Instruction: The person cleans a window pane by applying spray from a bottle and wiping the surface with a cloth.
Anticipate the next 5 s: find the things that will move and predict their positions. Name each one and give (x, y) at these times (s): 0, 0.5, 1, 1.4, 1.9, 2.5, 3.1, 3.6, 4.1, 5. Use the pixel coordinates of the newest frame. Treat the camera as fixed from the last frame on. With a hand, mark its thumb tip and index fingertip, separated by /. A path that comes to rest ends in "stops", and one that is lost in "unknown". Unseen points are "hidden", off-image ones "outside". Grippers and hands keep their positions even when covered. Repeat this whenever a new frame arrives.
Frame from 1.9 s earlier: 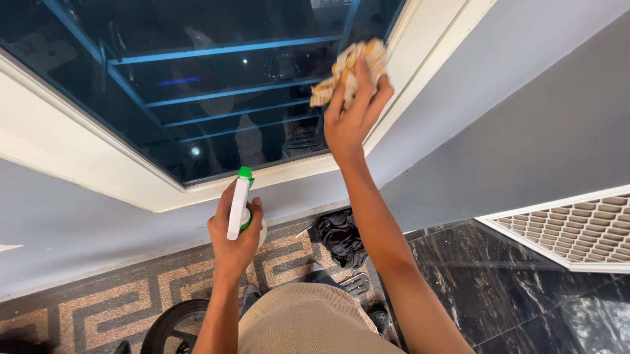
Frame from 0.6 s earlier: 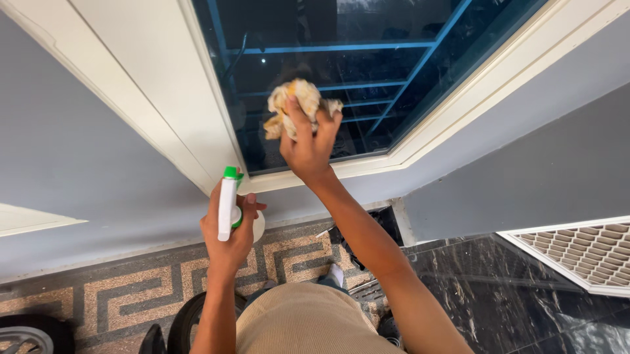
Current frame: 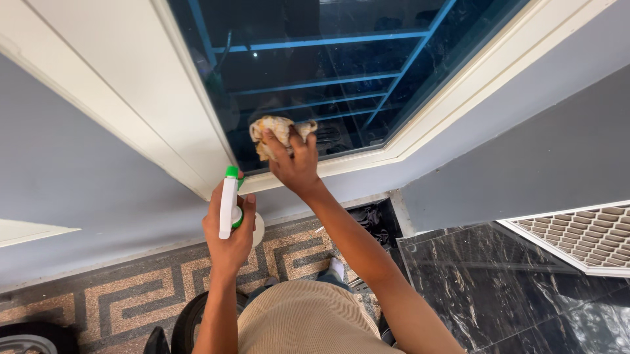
white spray bottle with green nozzle: (232, 208) (285, 204) (323, 214) (331, 228) (313, 231) (265, 238) (201, 236) (211, 231) (269, 219) (337, 214)
cream and yellow checked cloth: (277, 136) (377, 117) (386, 140) (348, 153) (392, 151) (307, 170) (247, 162) (261, 116) (384, 108) (434, 109)
left hand: (253, 196)/(239, 172) (303, 194)/(291, 172) (336, 204)/(322, 184) (344, 216)/(328, 196) (326, 223)/(310, 205) (279, 230)/(263, 214) (216, 223)/(200, 205) (227, 217)/(210, 196) (285, 208)/(270, 187) (351, 205)/(336, 186)
right hand: (272, 141)/(266, 131) (365, 123)/(376, 110) (376, 146)/(388, 132) (345, 157)/(343, 146) (385, 155)/(396, 147) (299, 176)/(310, 165) (240, 168)/(236, 157) (253, 121)/(252, 105) (375, 113)/(388, 99) (424, 112)/(441, 95)

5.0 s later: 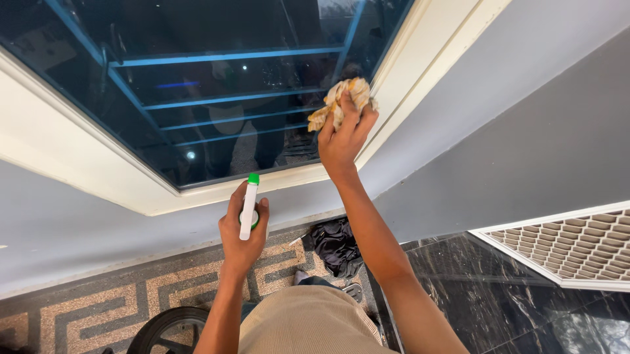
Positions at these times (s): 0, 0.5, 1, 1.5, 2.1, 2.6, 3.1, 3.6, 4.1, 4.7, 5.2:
white spray bottle with green nozzle: (249, 211) (195, 219) (120, 221) (128, 223) (188, 214) (252, 219) (258, 225) (208, 234) (145, 232) (114, 230) (144, 220)
cream and yellow checked cloth: (344, 103) (254, 79) (134, 71) (160, 62) (327, 53) (327, 130) (318, 160) (256, 175) (191, 179) (150, 120) (203, 23)
left hand: (264, 202)/(250, 182) (211, 205)/(193, 186) (139, 203)/(119, 184) (148, 208)/(133, 186) (207, 201)/(192, 180) (265, 210)/(251, 193) (268, 217)/(255, 202) (219, 225)/(205, 210) (158, 223)/(144, 206) (131, 214)/(114, 195) (160, 206)/(145, 186)
right hand: (336, 106)/(347, 88) (246, 91)/(247, 68) (136, 87)/(112, 65) (161, 72)/(138, 45) (319, 67)/(327, 40) (320, 136)/(330, 121) (312, 164)/(321, 156) (252, 180)/(258, 171) (189, 186)/(185, 174) (147, 131)/(130, 115) (200, 37)/(195, 9)

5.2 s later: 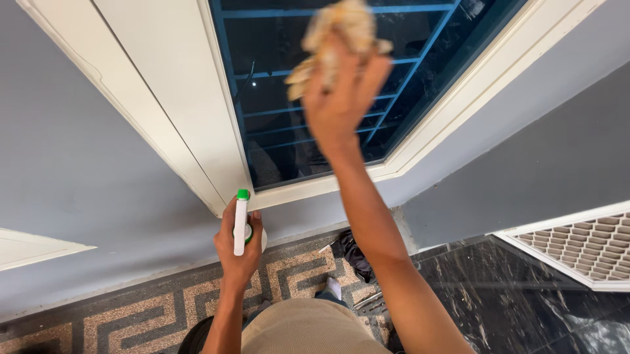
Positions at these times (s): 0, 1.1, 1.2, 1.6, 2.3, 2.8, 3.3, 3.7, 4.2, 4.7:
white spray bottle with green nozzle: (243, 227) (306, 217) (313, 217) (320, 222) (286, 221) (268, 216) (270, 216) (289, 219) (332, 221) (339, 221)
cream and yellow checked cloth: (337, 44) (440, 57) (433, 69) (422, 18) (340, 14) outside (395, 5) outside (522, 1) (474, 43)
left hand: (256, 213)/(242, 195) (320, 204)/(306, 184) (327, 205)/(313, 185) (331, 205)/(318, 187) (298, 203)/(279, 186) (282, 200)/(265, 182) (284, 201)/(267, 182) (301, 203)/(285, 185) (343, 205)/(329, 187) (349, 205)/(334, 187)
right hand: (326, 57)/(338, 33) (427, 64)/(447, 45) (427, 70)/(445, 51) (403, 36)/(426, 7) (310, 50)/(334, 8) (311, 9)/outside (373, 11)/outside outside (496, 8)/outside (453, 52)/(483, 22)

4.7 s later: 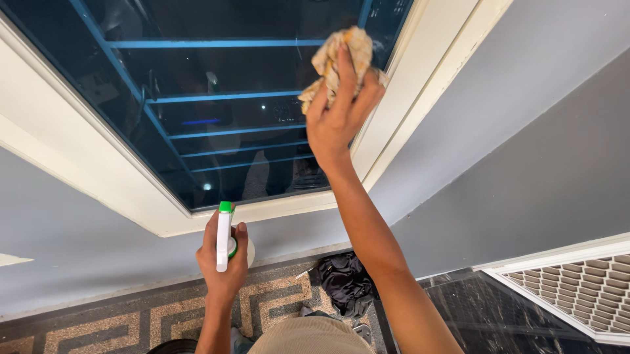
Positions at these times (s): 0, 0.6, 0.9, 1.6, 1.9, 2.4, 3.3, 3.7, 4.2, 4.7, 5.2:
white spray bottle with green nozzle: (227, 242) (153, 231) (120, 232) (105, 234) (131, 230) (205, 228) (214, 225) (167, 236) (122, 241) (113, 250) (138, 251)
cream and yellow checked cloth: (341, 69) (237, 39) (141, 69) (125, 34) (200, 16) (359, 32) (292, 82) (205, 88) (124, 62) (217, 76) (299, 83)
left hand: (241, 226)/(227, 206) (171, 214)/(155, 195) (141, 213)/(124, 192) (127, 215)/(113, 193) (154, 213)/(138, 191) (223, 214)/(210, 193) (233, 210)/(219, 191) (185, 216)/(170, 197) (143, 222)/(128, 201) (137, 231)/(124, 210) (161, 234)/(148, 212)
right hand: (327, 76)/(338, 48) (232, 56)/(216, 23) (155, 80)/(115, 50) (131, 40)/(84, 13) (198, 18)/outside (349, 33)/(361, 4) (287, 92)/(280, 66) (205, 100)/(183, 77) (136, 78)/(93, 54) (212, 87)/(197, 64) (289, 94)/(292, 73)

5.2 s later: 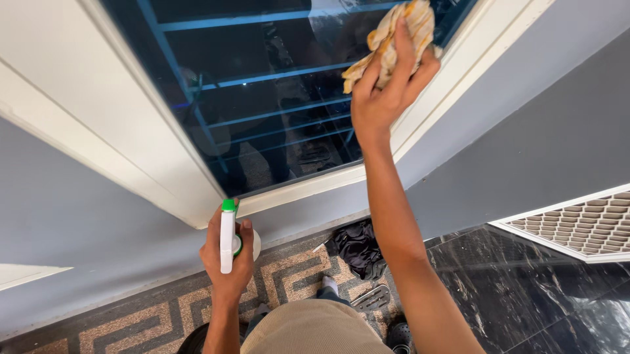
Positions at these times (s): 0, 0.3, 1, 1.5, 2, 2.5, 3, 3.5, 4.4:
white spray bottle with green nozzle: (231, 240) (265, 232) (316, 226) (326, 227) (332, 229) (329, 233) (324, 236) (327, 230) (235, 250)
cream and yellow checked cloth: (396, 45) (393, 88) (395, 120) (394, 116) (393, 138) (370, 170) (343, 181) (369, 171) (261, 200)
left hand: (248, 221)/(232, 200) (280, 215)/(263, 195) (328, 211)/(312, 192) (338, 211)/(321, 194) (343, 216)/(326, 201) (338, 223)/(323, 210) (333, 226)/(318, 212) (336, 222)/(322, 207) (243, 241)/(228, 226)
right hand: (377, 59)/(394, 33) (381, 91)/(403, 69) (388, 121)/(403, 102) (387, 124)/(399, 107) (385, 144)/(396, 131) (366, 173)/(373, 165) (339, 185)/(346, 177) (368, 174)/(376, 167) (259, 204)/(263, 198)

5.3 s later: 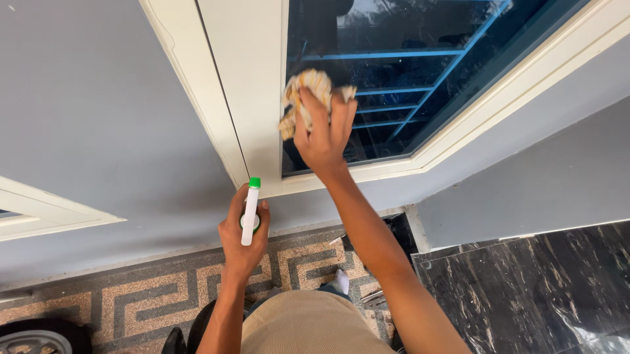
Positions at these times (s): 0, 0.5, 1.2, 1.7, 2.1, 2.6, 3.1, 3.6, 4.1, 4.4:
white spray bottle with green nozzle: (250, 216) (286, 192) (323, 182) (282, 197) (264, 190) (259, 190) (266, 196) (280, 200) (316, 205) (343, 206)
cream and yellow checked cloth: (311, 100) (410, 39) (411, 107) (356, 56) (345, 94) (306, 91) (358, 44) (410, 50) (434, 64) (476, 45)
left hand: (264, 203)/(252, 185) (301, 180)/(286, 157) (338, 169)/(322, 150) (298, 181)/(281, 163) (280, 175)/(263, 157) (276, 175)/(260, 156) (281, 180)/(265, 160) (295, 184)/(278, 164) (330, 189)/(312, 170) (355, 190)/(339, 171)
right hand: (302, 106)/(305, 91) (397, 47)/(412, 25) (404, 106)/(415, 93) (347, 62)/(356, 43) (339, 96)/(344, 79) (305, 94)/(303, 79) (346, 57)/(358, 31) (394, 61)/(408, 38) (427, 75)/(437, 48) (460, 63)/(480, 34)

